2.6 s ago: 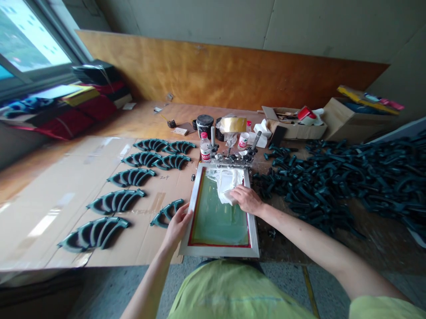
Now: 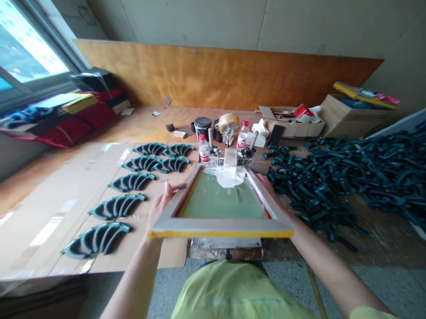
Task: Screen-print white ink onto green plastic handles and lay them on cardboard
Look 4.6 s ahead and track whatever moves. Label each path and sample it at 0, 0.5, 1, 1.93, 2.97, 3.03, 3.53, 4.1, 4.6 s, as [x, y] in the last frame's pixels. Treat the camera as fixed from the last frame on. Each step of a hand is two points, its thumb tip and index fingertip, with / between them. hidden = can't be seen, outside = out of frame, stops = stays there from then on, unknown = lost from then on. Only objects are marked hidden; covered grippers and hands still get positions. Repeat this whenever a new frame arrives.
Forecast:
hinged screen-printing frame: [221, 198] [220, 211] [220, 212] [226, 149] stops
small squeegee: [230, 159] [229, 180] [229, 192] hidden hidden hidden hidden hidden hidden
nested bunch of green handles: [162, 220] [162, 220] [162, 220] [162, 220] [162, 220] [162, 220] [164, 213] [161, 188] [163, 178]
green plastic handle: hidden hidden hidden [230, 192] [148, 246] [149, 244] [148, 246] [147, 200] [150, 185]
green plastic handle: hidden hidden hidden hidden [269, 190] [269, 188] [231, 193] [227, 193] [239, 189]
left hand: [173, 186]/[185, 187] [191, 214]/[190, 207] [192, 214]/[191, 208] [178, 164]/[187, 164] [155, 238]/[160, 247] [157, 238]/[158, 245] [182, 214]/[168, 222] [178, 199]/[168, 198] [177, 181]/[169, 178]
right hand: [249, 181]/[246, 176] [232, 184]/[230, 184] [236, 194]/[231, 197] [235, 195]/[236, 192] [274, 189]/[269, 188] [272, 188]/[270, 187] [236, 196]/[233, 196] [233, 197]/[230, 194] [225, 212]/[218, 198]

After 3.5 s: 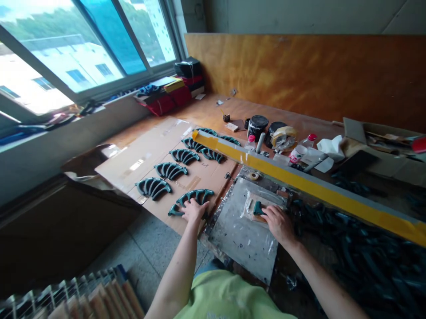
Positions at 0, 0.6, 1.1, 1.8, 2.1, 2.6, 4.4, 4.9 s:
hinged screen-printing frame: [286, 180] [286, 180] [286, 180] [241, 223] [242, 221] [241, 221] [269, 168] [269, 168]
small squeegee: hidden hidden hidden [271, 179] [265, 189] [257, 204] hidden hidden
nested bunch of green handles: [193, 198] [199, 174] [204, 165] [201, 178] stops
green plastic handle: [176, 211] [187, 176] [193, 164] stops
green plastic handle: [259, 209] [254, 207] [269, 210] hidden hidden hidden hidden [200, 211]
green plastic handle: hidden hidden hidden hidden hidden hidden [304, 234] [256, 207]
left hand: [207, 200]/[195, 201] [209, 186]/[202, 182] [214, 171]/[209, 164] [217, 199]/[219, 190] stops
right hand: [263, 214]/[260, 213] [260, 214]/[257, 209] [244, 224]/[243, 207] [274, 187]/[280, 172] [265, 196]/[264, 194] [263, 211]/[257, 211] [312, 237]/[308, 232] [255, 214]/[255, 207]

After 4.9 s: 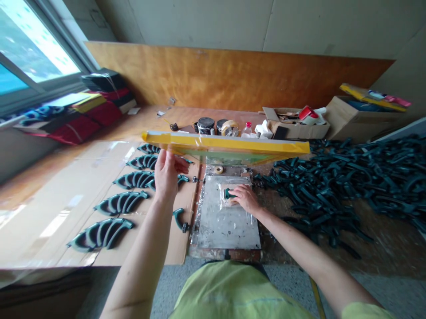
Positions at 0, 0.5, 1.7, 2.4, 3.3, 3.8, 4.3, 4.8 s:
hinged screen-printing frame: [226, 151] [222, 197] [220, 211] [224, 150] [221, 150] [221, 150] [222, 201] [222, 211]
small squeegee: hidden [232, 159] [233, 195] hidden hidden hidden [233, 159] [231, 179]
green plastic handle: [229, 193] hidden hidden [232, 194] [173, 218] stops
green plastic handle: hidden hidden hidden hidden [280, 219] [229, 195] hidden hidden
left hand: [171, 151]/[179, 158] [174, 186]/[185, 188] [193, 212]/[191, 206] [168, 152]/[183, 155] [174, 223]/[171, 237] [170, 148]/[180, 156] [175, 187]/[186, 187] [192, 211]/[191, 204]
right hand: [231, 200]/[229, 195] [249, 188]/[248, 187] [236, 195]/[231, 195] [239, 194]/[240, 188] [285, 216]/[279, 214] [231, 199]/[229, 200] unknown

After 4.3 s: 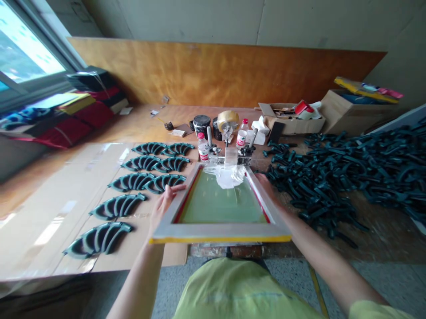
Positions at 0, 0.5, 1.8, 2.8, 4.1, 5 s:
hinged screen-printing frame: [222, 199] [222, 209] [221, 153] [199, 145] [220, 183] [221, 209]
small squeegee: [231, 156] [230, 177] hidden hidden [231, 152] [236, 191]
green plastic handle: hidden hidden [232, 190] hidden [164, 227] [164, 227]
left hand: [172, 187]/[184, 187] [191, 210]/[190, 204] [171, 155]/[183, 157] unknown

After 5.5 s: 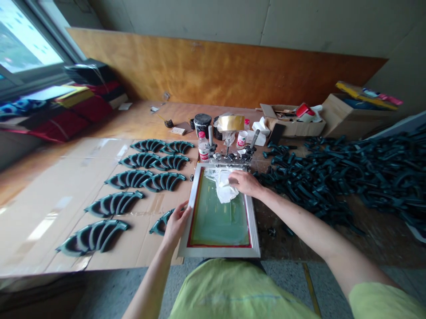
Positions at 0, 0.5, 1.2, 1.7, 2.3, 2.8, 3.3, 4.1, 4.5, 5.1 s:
hinged screen-printing frame: [220, 211] [226, 173] [221, 148] [221, 148] [221, 148] [222, 199] [221, 210] [219, 210] [220, 211] [230, 150]
small squeegee: [233, 180] [230, 154] [230, 154] [230, 154] [230, 154] [230, 154] [230, 172] [225, 187] [230, 172] hidden
green plastic handle: hidden [231, 191] [151, 238] [156, 236] [150, 237] [150, 237] [150, 237] [150, 237] [150, 237] hidden
green plastic handle: hidden hidden [267, 181] [264, 180] [227, 192] hidden hidden hidden hidden [231, 192]
left hand: [191, 207]/[190, 202] [171, 161]/[183, 163] [156, 238]/[163, 241] [156, 226]/[156, 237] [171, 162]/[177, 165] [174, 184]/[184, 186] [191, 209]/[190, 204] [191, 210]/[192, 206] [190, 208]/[190, 202] [172, 156]/[183, 156]

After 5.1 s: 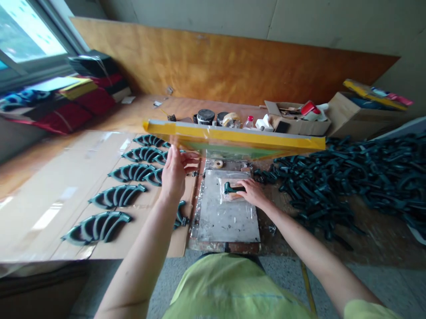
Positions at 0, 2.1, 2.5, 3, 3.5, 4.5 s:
hinged screen-printing frame: [232, 144] [232, 144] [232, 144] [232, 144] [227, 188] [223, 205]
small squeegee: hidden hidden hidden hidden [236, 151] [230, 184]
green plastic handle: [181, 210] [179, 208] [173, 196] stops
green plastic handle: hidden [171, 213] [165, 197] hidden hidden [165, 200]
green plastic handle: hidden [162, 216] [157, 197] hidden hidden [157, 200]
green plastic handle: hidden [152, 222] [147, 197] hidden hidden [150, 201]
green plastic handle: [233, 188] [145, 229] [140, 202] stops
green plastic handle: hidden [269, 183] [250, 185] [230, 188] hidden hidden
left hand: [177, 149]/[187, 150] [182, 214]/[170, 219] [172, 204]/[163, 201] [174, 185]/[170, 182] [171, 172]/[187, 176] [194, 205]/[192, 197]
right hand: [240, 190]/[240, 184] [266, 187]/[271, 183] [252, 188]/[250, 184] [232, 193]/[227, 186] unknown

